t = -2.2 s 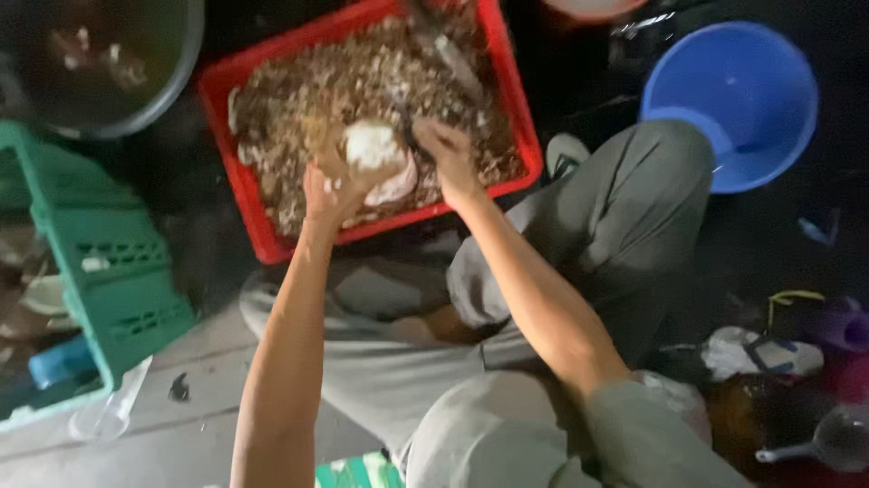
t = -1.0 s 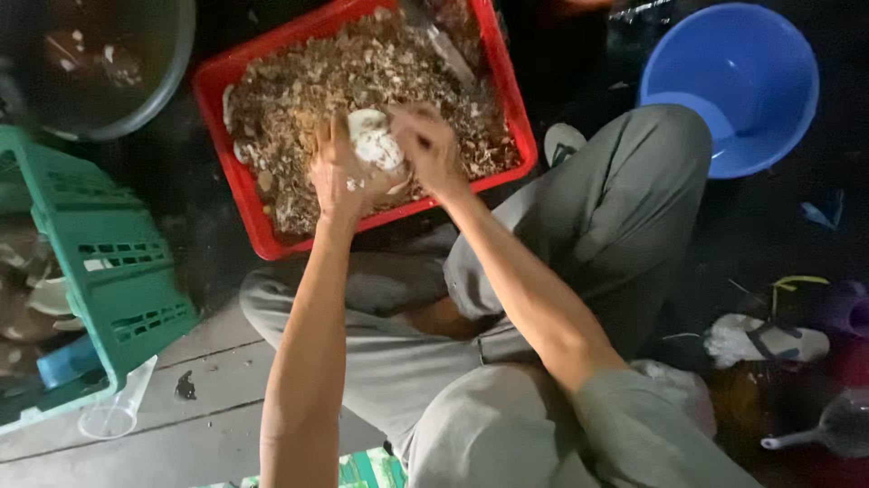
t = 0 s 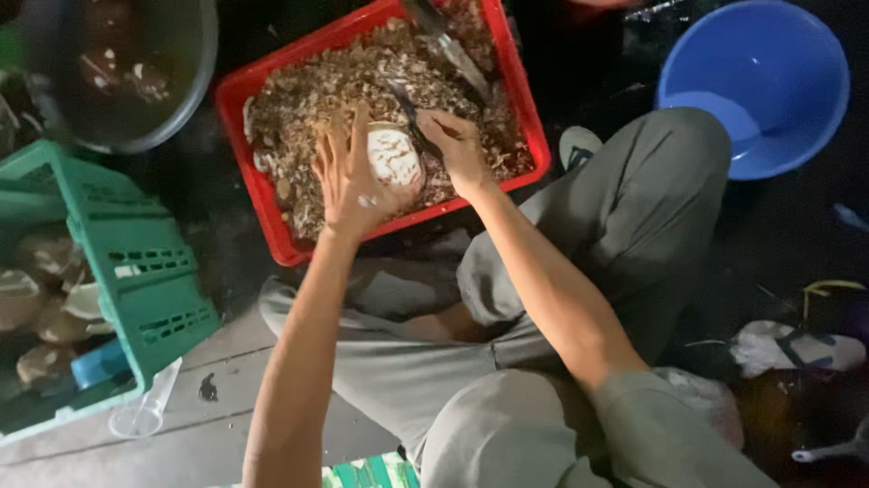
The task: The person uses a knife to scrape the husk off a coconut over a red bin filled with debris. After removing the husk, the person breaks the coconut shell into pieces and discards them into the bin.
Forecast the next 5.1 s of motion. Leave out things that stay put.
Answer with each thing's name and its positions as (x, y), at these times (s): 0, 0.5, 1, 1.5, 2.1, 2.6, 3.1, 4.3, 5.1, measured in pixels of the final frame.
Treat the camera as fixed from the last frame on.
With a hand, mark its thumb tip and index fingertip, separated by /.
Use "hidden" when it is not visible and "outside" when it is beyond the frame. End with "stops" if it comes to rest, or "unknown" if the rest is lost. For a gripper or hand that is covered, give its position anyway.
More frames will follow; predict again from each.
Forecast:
partly peeled coconut: (388, 159) (360, 164) (376, 159) (370, 162) (377, 163) (380, 144) (375, 140) (370, 166) (372, 160)
small dark peeling knife: (410, 113) (410, 101) (353, 133) (348, 147) (381, 130) (394, 116) (388, 108) (379, 139) (402, 145)
left hand: (411, 191)/(359, 111) (396, 182)/(346, 132) (408, 179)/(358, 128) (400, 184)/(354, 151) (398, 180)/(332, 139) (409, 171)/(334, 126) (399, 176)/(334, 121) (386, 177)/(350, 127) (409, 176)/(347, 125)
right hand: (422, 130)/(415, 117) (419, 118)/(410, 113) (379, 137)/(375, 127) (381, 140)/(378, 137) (386, 153)/(381, 141) (408, 151)/(404, 134) (406, 143)/(404, 127) (376, 154)/(373, 149) (407, 150)/(402, 136)

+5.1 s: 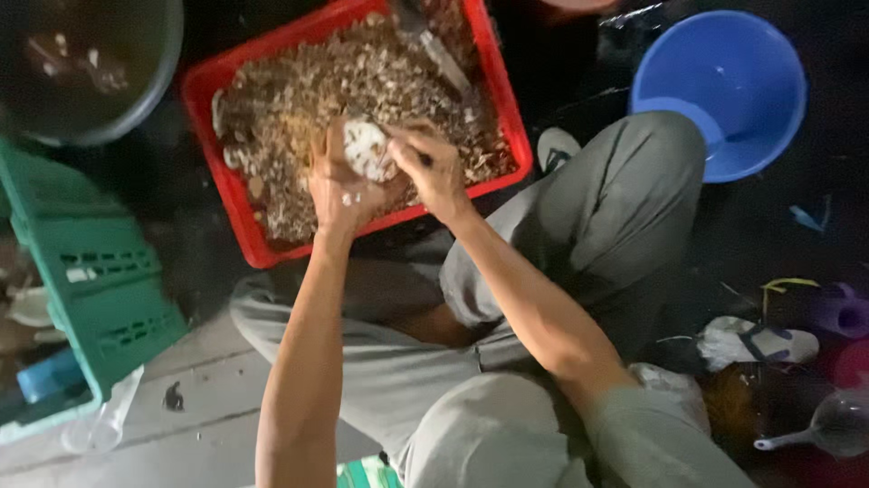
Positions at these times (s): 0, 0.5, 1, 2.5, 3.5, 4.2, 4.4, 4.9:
small dark peeling knife: (396, 140) (401, 125) (403, 119) (325, 155) (374, 118) (377, 106) (398, 111) (404, 101)
left hand: (402, 172)/(340, 116) (407, 186)/(348, 109) (396, 182)/(337, 129) (396, 169)/(343, 134) (389, 175)/(345, 117) (403, 181)/(339, 113) (388, 203)/(337, 117) (397, 177)/(335, 122)
right hand: (401, 144)/(396, 130) (394, 132)/(389, 118) (390, 133)/(382, 124) (352, 143)/(366, 147) (384, 119)/(379, 107) (387, 118)/(383, 108) (412, 124)/(408, 113) (409, 121)/(401, 126)

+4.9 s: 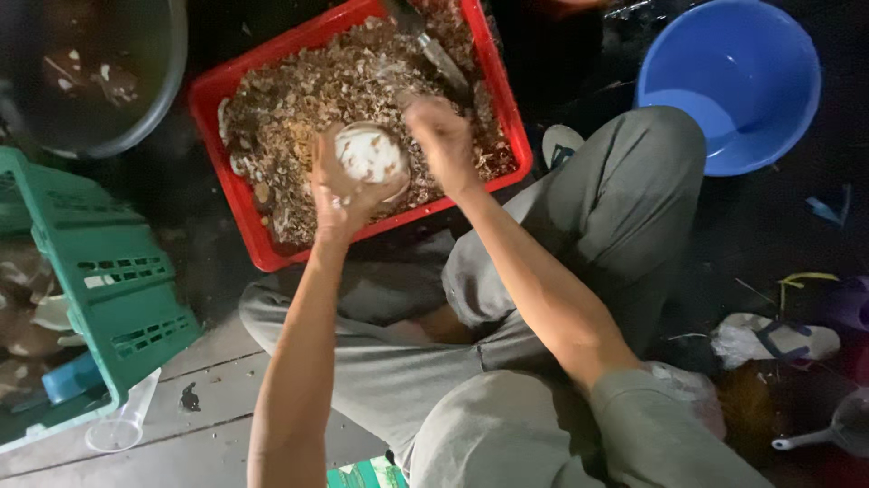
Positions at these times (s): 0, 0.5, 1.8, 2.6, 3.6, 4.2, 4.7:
small dark peeling knife: (406, 103) (378, 126) (359, 105) (411, 123) (386, 131) (345, 131) (366, 129)
left hand: (400, 178)/(339, 126) (399, 176)/(347, 133) (370, 169)/(344, 136) (398, 180)/(341, 124) (407, 173)/(348, 113) (400, 181)/(358, 126) (401, 173)/(358, 119)
right hand: (411, 123)/(404, 128) (374, 135)/(368, 124) (375, 129)/(368, 109) (403, 134)/(395, 124) (386, 144)/(378, 128) (375, 145)/(367, 132) (392, 135)/(384, 121)

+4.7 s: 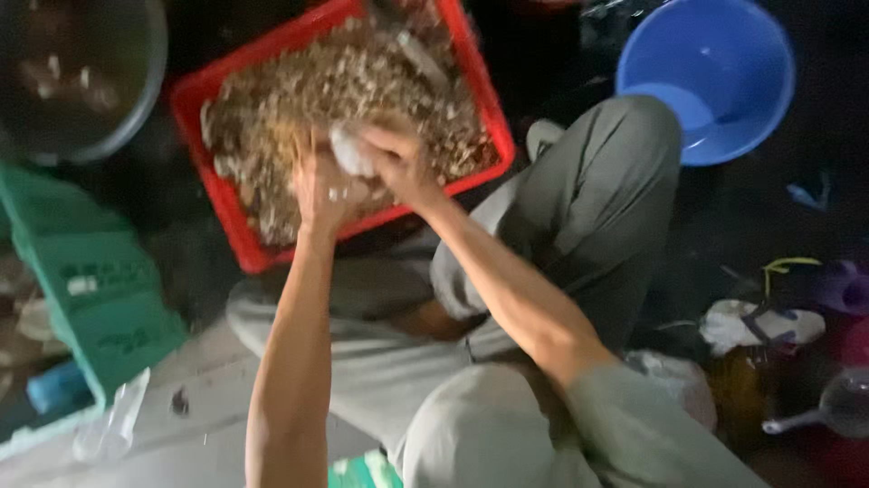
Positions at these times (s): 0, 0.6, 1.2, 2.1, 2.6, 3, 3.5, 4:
partly peeled coconut: (352, 155) (356, 171) (342, 162) (349, 162) (353, 160) (354, 167) (360, 159) (361, 170)
small dark peeling knife: (339, 131) (384, 111) (312, 138) (368, 121) (371, 134) (319, 150) (344, 133) (336, 142)
left hand: (379, 173)/(331, 121) (389, 202)/(327, 119) (379, 170)/(339, 134) (378, 183)/(335, 142) (383, 180)/(318, 132) (390, 170)/(331, 140) (369, 170)/(319, 131) (352, 156)/(316, 135)
right hand: (366, 136)/(358, 122) (394, 125)/(387, 113) (339, 142)/(333, 131) (380, 139)/(373, 129) (376, 135)/(371, 136) (345, 138)/(337, 131) (371, 140)/(364, 124) (357, 144)/(356, 132)

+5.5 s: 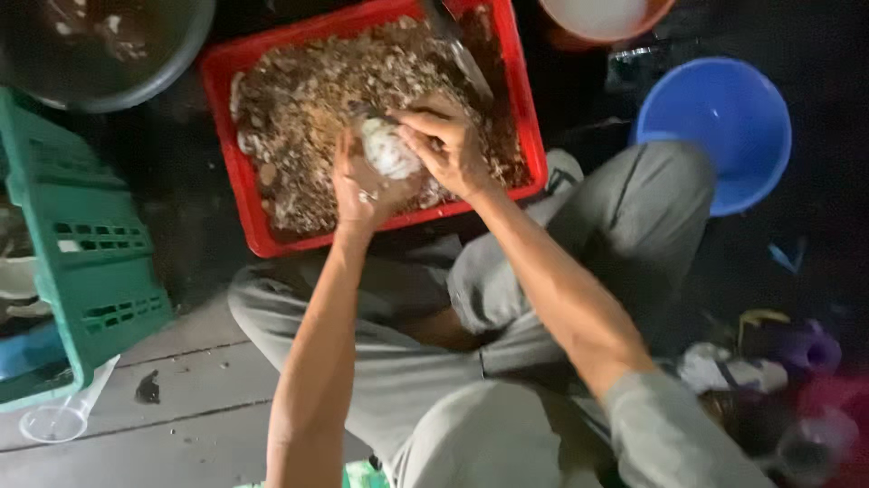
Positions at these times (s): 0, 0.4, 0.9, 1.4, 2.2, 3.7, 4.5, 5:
small dark peeling knife: (383, 117) (343, 123) (430, 89) (425, 85) (430, 83) (355, 135) (357, 122) (375, 123)
left hand: (403, 154)/(355, 110) (423, 162)/(374, 114) (426, 177)/(355, 106) (433, 181)/(378, 97) (421, 171)/(359, 101) (428, 159)/(364, 104) (411, 136)/(346, 94) (425, 176)/(380, 101)
right hand: (392, 132)/(387, 119) (377, 131)/(373, 123) (433, 100)/(427, 93) (435, 103)/(430, 92) (435, 103)/(429, 97) (390, 122)/(386, 125) (392, 132)/(390, 124) (398, 134)/(396, 126)

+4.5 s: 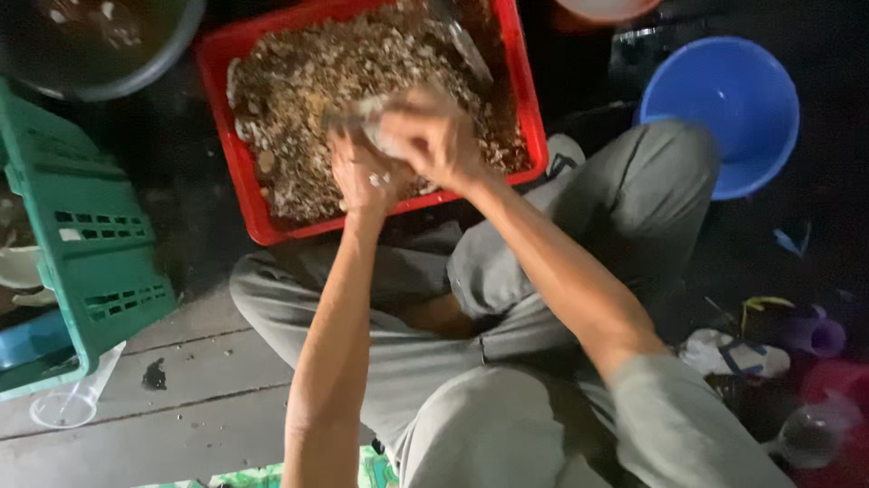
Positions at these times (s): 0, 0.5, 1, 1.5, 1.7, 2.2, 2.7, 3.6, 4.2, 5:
small dark peeling knife: (356, 121) (374, 122) (382, 111) (382, 99) (369, 127) (411, 97) (435, 81) (396, 99) (384, 118) (390, 87)
left hand: (411, 135)/(345, 93) (424, 174)/(379, 100) (422, 168)/(374, 109) (425, 162)/(366, 97) (419, 169)/(390, 124) (408, 185)/(384, 107) (422, 172)/(363, 100) (423, 164)/(391, 109) (412, 152)/(410, 119) (424, 165)/(376, 110)
right hand: (391, 130)/(389, 123) (397, 132)/(395, 124) (403, 138)/(397, 131) (396, 122)/(394, 117) (397, 120)/(399, 122) (431, 116)/(421, 105) (438, 109)/(429, 100) (403, 120)/(399, 115) (400, 142)/(394, 124) (395, 108)/(388, 98)

